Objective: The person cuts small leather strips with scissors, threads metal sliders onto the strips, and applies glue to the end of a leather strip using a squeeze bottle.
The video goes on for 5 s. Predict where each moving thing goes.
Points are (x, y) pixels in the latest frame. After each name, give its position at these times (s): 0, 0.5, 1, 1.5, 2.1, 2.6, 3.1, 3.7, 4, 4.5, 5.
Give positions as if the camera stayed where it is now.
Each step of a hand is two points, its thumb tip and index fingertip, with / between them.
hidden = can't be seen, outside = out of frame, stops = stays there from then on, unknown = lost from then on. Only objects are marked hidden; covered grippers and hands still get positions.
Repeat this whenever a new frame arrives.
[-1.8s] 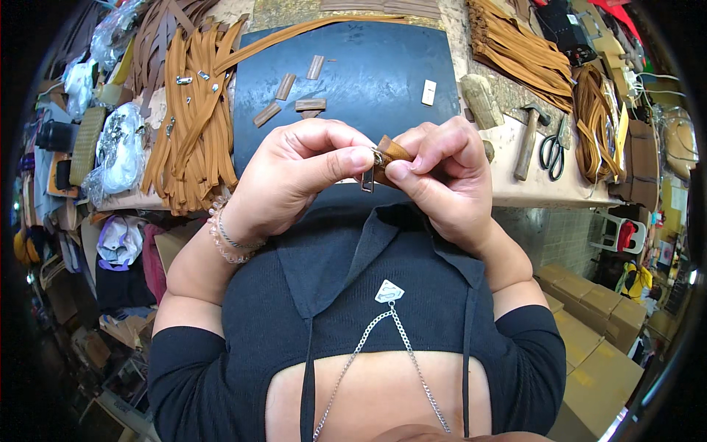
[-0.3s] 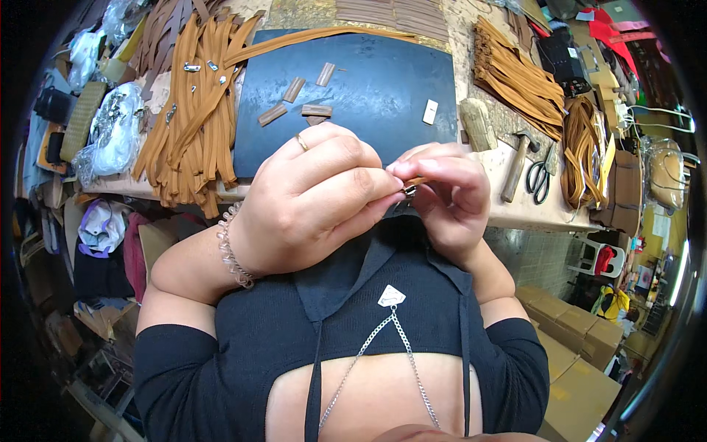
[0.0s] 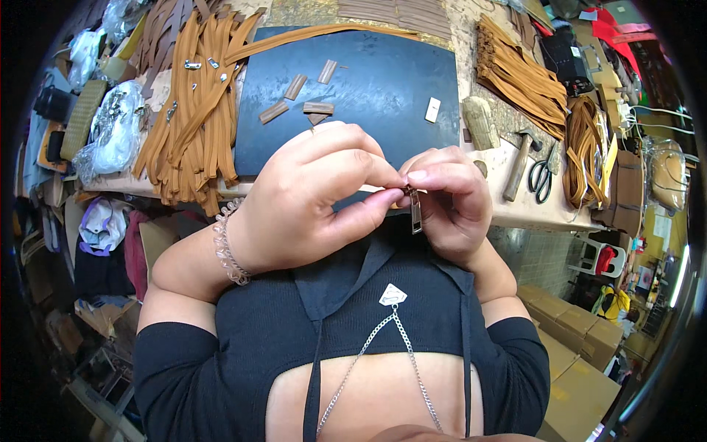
tan zipper strip: (404, 197) (402, 198) (404, 194) (403, 199) (400, 189) (401, 191) (399, 194) (401, 195) (390, 201) (387, 189) (390, 176)
metal zipper slider: (414, 206) (424, 207) (425, 209) (427, 212) (408, 208) (406, 212) (404, 219) (401, 221) (394, 195) (391, 176) (397, 166)
left hand: (380, 198)/(390, 185) (388, 194)/(386, 186) (395, 189)/(389, 183) (396, 190)/(394, 188) (373, 209)/(392, 193) (370, 212)/(389, 200) (367, 215)/(389, 206) (373, 219)/(386, 207) (371, 204)/(372, 191) (372, 184)/(368, 176) (378, 175)/(373, 172)
right hand: (400, 197)/(407, 180) (398, 194)/(406, 181) (393, 202)/(413, 186) (395, 207)/(415, 195) (397, 215)/(433, 205) (408, 213)/(430, 205) (412, 215)/(420, 209) (402, 227)/(414, 219) (392, 205)/(397, 187) (395, 182)/(395, 162) (394, 176)/(401, 159)

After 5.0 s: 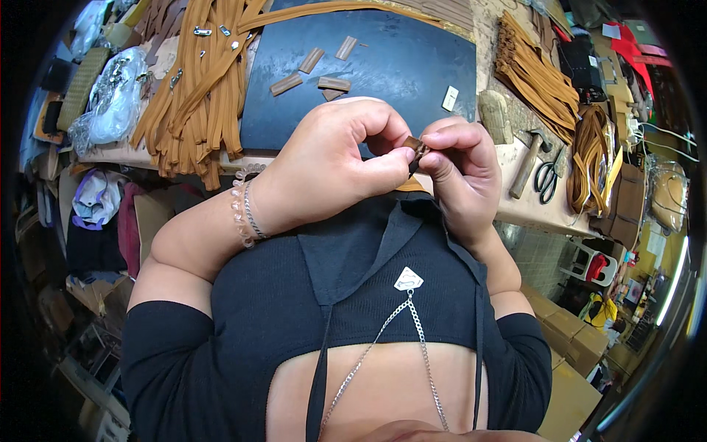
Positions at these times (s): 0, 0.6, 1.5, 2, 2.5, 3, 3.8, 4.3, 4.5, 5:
tan zipper strip: (412, 160) (407, 177) (388, 180) (412, 159) (425, 171) (407, 154) (415, 149) (322, 174) (241, 76) (258, 118)
metal zipper slider: (421, 151) (415, 161) (392, 179) (404, 159) (406, 174) (388, 151) (400, 143) (431, 104) (439, 95) (439, 95)
left hand: (400, 158)/(395, 154) (396, 159)/(397, 148) (387, 162)/(387, 161) (389, 168)/(390, 145) (388, 187)/(402, 163) (372, 166)/(373, 146) (404, 176)/(416, 114) (275, 122)/(273, 105) (242, 68)/(237, 71) (393, 127)/(389, 129)
right hand: (416, 161)/(426, 144) (418, 165)/(418, 152) (422, 175)/(408, 166) (408, 170)/(430, 156) (394, 175)/(393, 160) (396, 171)/(401, 160) (391, 160)/(401, 143) (443, 103)/(444, 92) (462, 110)/(469, 95) (541, 168)/(541, 179)

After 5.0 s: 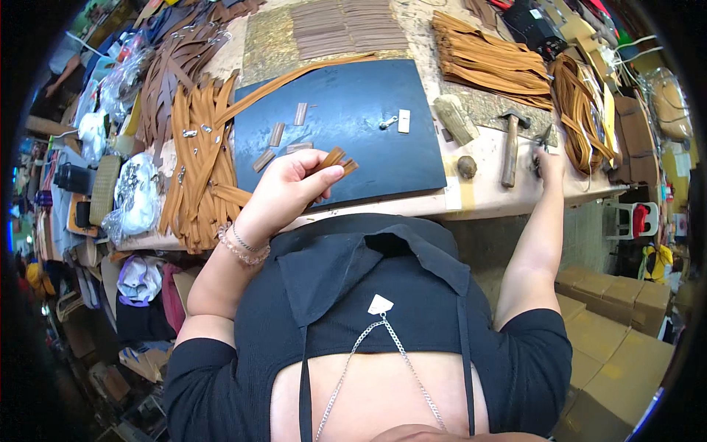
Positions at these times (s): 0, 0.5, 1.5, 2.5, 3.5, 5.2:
tan zipper strip: (237, 197) (235, 196) (324, 172) (280, 181) (370, 164) (346, 216)
metal zipper slider: (388, 123) (388, 123) (388, 123) hidden (368, 205) (339, 220)
black scissors: (542, 152) (392, 187) (519, 159) (537, 162) stops
left hand: (341, 170)/(343, 172) (325, 150)/(327, 158) (333, 176)/(336, 180) (307, 113)/(309, 120) (369, 185)/(368, 193) (332, 232)/(326, 222)
right hand: (535, 146)/(541, 156) (393, 211)/(395, 194) (507, 146)/(510, 144) (360, 121)/(350, 116) (383, 198)/(373, 175) (369, 223)/(356, 218)

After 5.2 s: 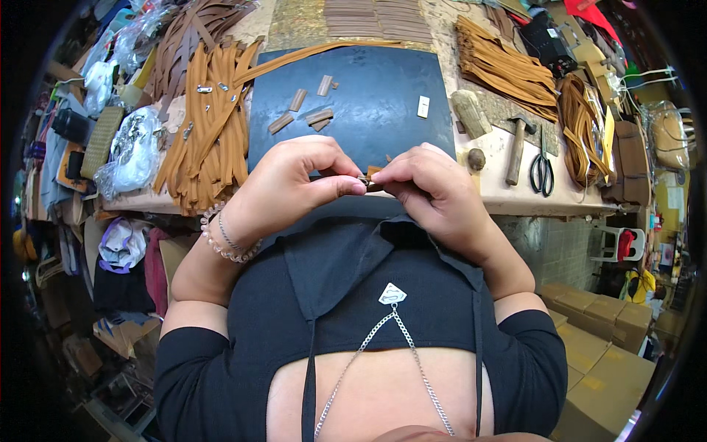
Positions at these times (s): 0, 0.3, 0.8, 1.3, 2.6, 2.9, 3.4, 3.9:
tan zipper strip: (374, 177) (385, 179) (401, 172) (387, 164) (385, 159) (381, 160) (387, 164) (389, 164)
metal zipper slider: (366, 181) (361, 182) (370, 174) (370, 163) stops
left hand: (358, 193)/(351, 182) (364, 180)/(360, 183) (370, 166)/(370, 177) (366, 149)/(371, 160) (367, 170)/(365, 162) (364, 170)/(359, 161) (366, 164)/(372, 165) (365, 159)/(377, 163)
right hand: (396, 187)/(386, 179) (387, 188)/(381, 175) (382, 178)/(378, 162) (386, 169)/(377, 154) (389, 176)/(397, 170) (384, 174)/(395, 162) (386, 183)/(406, 169) (388, 184)/(410, 175)

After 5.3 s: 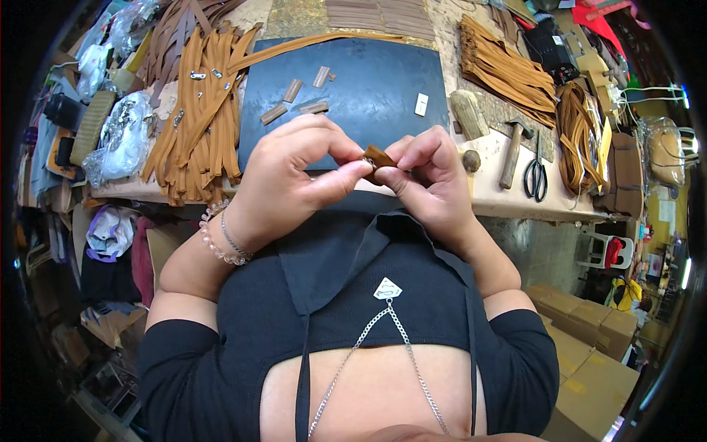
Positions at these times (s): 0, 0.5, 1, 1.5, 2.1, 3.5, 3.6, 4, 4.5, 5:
tan zipper strip: (380, 159) (380, 156) (363, 136) (395, 172) (365, 173) (337, 162) (344, 161) (375, 165) (373, 174) (367, 172)
metal zipper slider: (368, 162) hidden hidden hidden hidden (345, 176) stops
left hand: (361, 175)/(354, 162) (361, 156)/(355, 153) (336, 80)/(346, 57) (374, 140)/(376, 100) (333, 188)/(333, 181) (277, 169)/(281, 154) (276, 172)/(279, 156) (267, 194)/(273, 176) (261, 197)/(267, 179) (259, 198)/(263, 177)
right hand: (382, 177)/(399, 164) (371, 169)/(391, 149) (362, 140)/(364, 77) (378, 137)/(385, 124) (455, 167)/(458, 158) (411, 175)/(409, 156) (422, 177)/(422, 159) (427, 205)/(431, 187) (427, 208)/(434, 189) (429, 206)/(436, 187)

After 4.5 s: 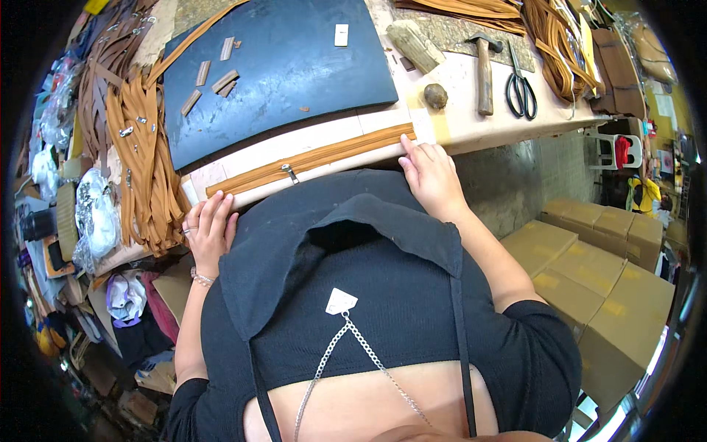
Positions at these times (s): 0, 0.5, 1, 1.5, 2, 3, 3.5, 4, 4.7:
tan zipper strip: (312, 160) (302, 162) (275, 173) (261, 181) (330, 168) stops
black cloth with white print: hidden hidden hidden hidden hidden hidden (520, 184) outside (490, 127)
left hand: (230, 214)/(227, 196) (228, 215)/(222, 196) (191, 212)/(186, 190) (206, 205)/(200, 190) (237, 199)/(244, 192) (380, 169)/(383, 171) (383, 172)/(374, 172) (360, 159)/(368, 160) (210, 18)/(203, 26)
right hand: (402, 163)/(404, 140) (404, 161)/(406, 138) (412, 155)/(413, 136) (407, 147)/(410, 133) (434, 200)/(430, 176) (422, 191)/(416, 165) (566, 166)/(480, 118) unknown

